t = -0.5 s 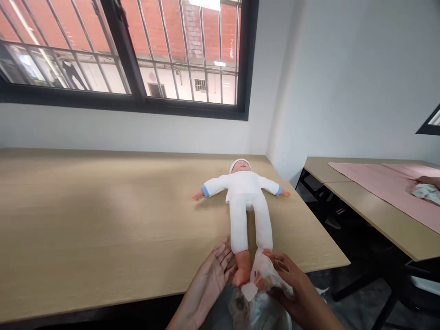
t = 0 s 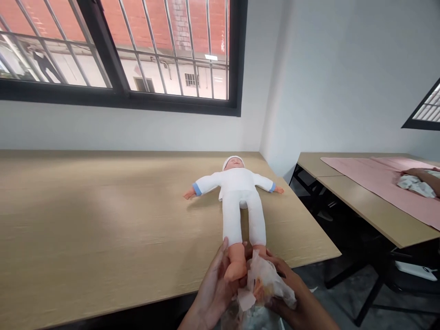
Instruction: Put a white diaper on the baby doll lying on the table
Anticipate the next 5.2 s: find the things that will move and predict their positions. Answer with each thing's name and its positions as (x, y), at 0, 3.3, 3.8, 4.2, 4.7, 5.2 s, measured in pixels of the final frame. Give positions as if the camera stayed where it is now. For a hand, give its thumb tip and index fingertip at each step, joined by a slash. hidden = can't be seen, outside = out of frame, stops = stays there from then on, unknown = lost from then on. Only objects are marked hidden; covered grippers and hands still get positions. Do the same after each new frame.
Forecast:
white diaper with orange trim: (263, 293) (339, 275) (313, 249) (299, 235) (287, 229) (235, 221)
baby doll in white outfit: (239, 192) (238, 191) (238, 190) (238, 187) (238, 181) (236, 173)
left hand: (231, 243)/(252, 246) (226, 243)/(252, 245) (225, 239)/(252, 231) unknown
right hand: (267, 303)/(255, 274) (354, 257)/(345, 252) unknown

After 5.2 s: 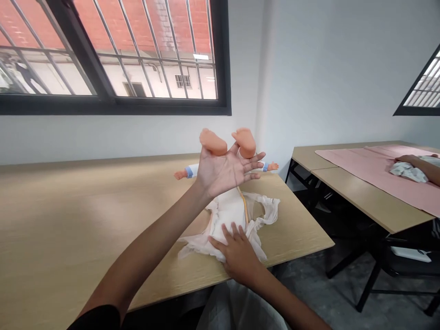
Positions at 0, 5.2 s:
white diaper with orange trim: (228, 220) (237, 230)
baby doll in white outfit: (225, 172) (233, 191)

